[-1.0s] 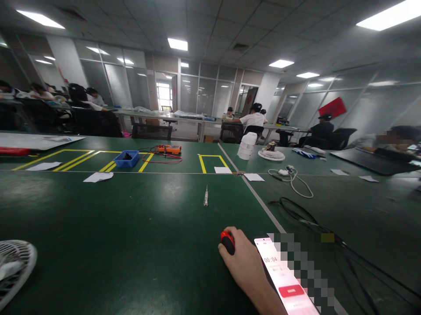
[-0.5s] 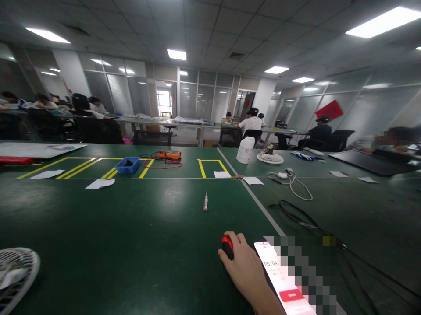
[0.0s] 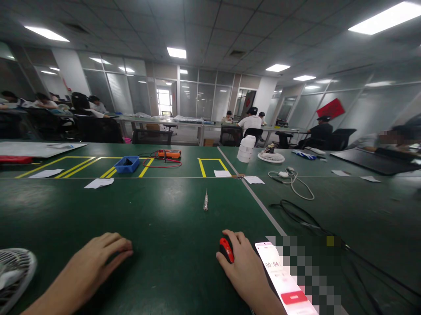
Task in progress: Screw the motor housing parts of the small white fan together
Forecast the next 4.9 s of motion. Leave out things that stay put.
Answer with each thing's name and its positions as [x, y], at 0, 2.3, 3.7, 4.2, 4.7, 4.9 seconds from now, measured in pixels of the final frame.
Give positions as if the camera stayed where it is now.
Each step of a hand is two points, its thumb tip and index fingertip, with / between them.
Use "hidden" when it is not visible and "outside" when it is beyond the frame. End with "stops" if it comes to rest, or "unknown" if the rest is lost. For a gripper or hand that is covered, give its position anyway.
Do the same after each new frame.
small white fan grille with motor assembly: [13, 276] [93, 246] [174, 235] stops
red and black screwdriver: [228, 252] [233, 267] [233, 267] [233, 267] [233, 267] [231, 262]
left hand: [138, 254]/[139, 254] [102, 225]/[64, 215] [189, 268]/[204, 255] [203, 270]/[205, 258] [188, 282]/[198, 276] [164, 279]/[179, 274]
right hand: [221, 251]/[222, 231] [192, 294]/[182, 264] unknown

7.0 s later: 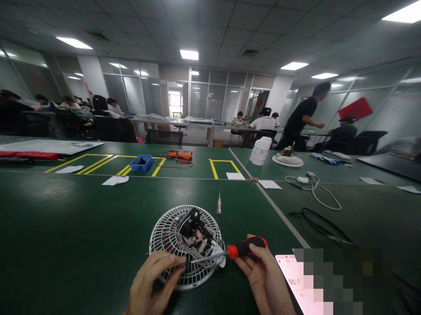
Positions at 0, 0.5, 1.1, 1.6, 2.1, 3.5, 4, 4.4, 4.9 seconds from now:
small white fan grille with motor assembly: [187, 242] [187, 242] [187, 242] [187, 242] [188, 244] [178, 255] stops
red and black screwdriver: [242, 249] [243, 251] [241, 249] [247, 245] [260, 245] [253, 247] stops
left hand: [176, 268]/[174, 258] [177, 265]/[177, 258] [178, 269]/[183, 262] [196, 250]/[193, 246] [190, 240]/[183, 213] [182, 246]/[169, 226] stops
right hand: [250, 240]/[249, 238] [256, 245]/[253, 235] [250, 239]/[247, 233] [254, 242]/[253, 235] [264, 243]/[272, 246] [258, 244]/[264, 247] [256, 245]/[263, 248] [255, 238]/[261, 236] [256, 236]/[258, 234]

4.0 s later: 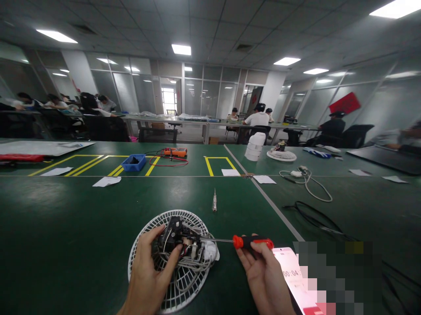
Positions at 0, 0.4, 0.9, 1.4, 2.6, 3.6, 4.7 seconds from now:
right hand: [251, 240]/[258, 243] [249, 233]/[256, 230] [251, 231]/[253, 229] [258, 231]/[259, 230] [252, 237]/[256, 233] [247, 233]/[253, 233] [246, 233]/[252, 243]

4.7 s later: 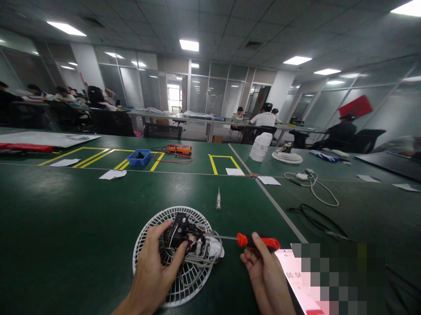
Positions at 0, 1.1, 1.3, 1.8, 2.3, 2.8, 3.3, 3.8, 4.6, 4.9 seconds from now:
left hand: [181, 241]/[171, 221] [186, 251]/[190, 231] [185, 251]/[190, 231] [186, 251]/[190, 232] [185, 252]/[190, 232] [185, 251]/[190, 232] [185, 252]/[197, 235] [185, 253]/[198, 238] stops
right hand: [251, 232]/[257, 242] [253, 230]/[254, 237] [256, 236]/[255, 232] [251, 231]/[253, 243] [253, 231]/[255, 245] [252, 234]/[258, 236] [250, 234]/[254, 227] stops

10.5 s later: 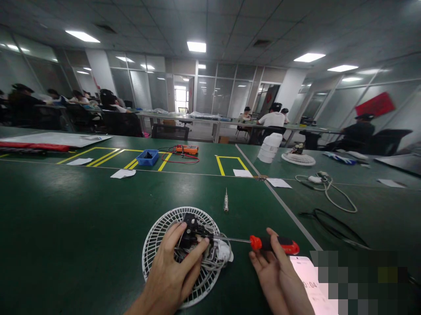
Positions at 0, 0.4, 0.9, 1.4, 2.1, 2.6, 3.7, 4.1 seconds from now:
right hand: [270, 231]/[268, 227] [263, 238]/[263, 232] [264, 234]/[265, 231] [268, 234]/[267, 235] [267, 233]/[269, 237] [267, 233]/[267, 237] [263, 242]/[267, 235] [262, 236]/[265, 238]

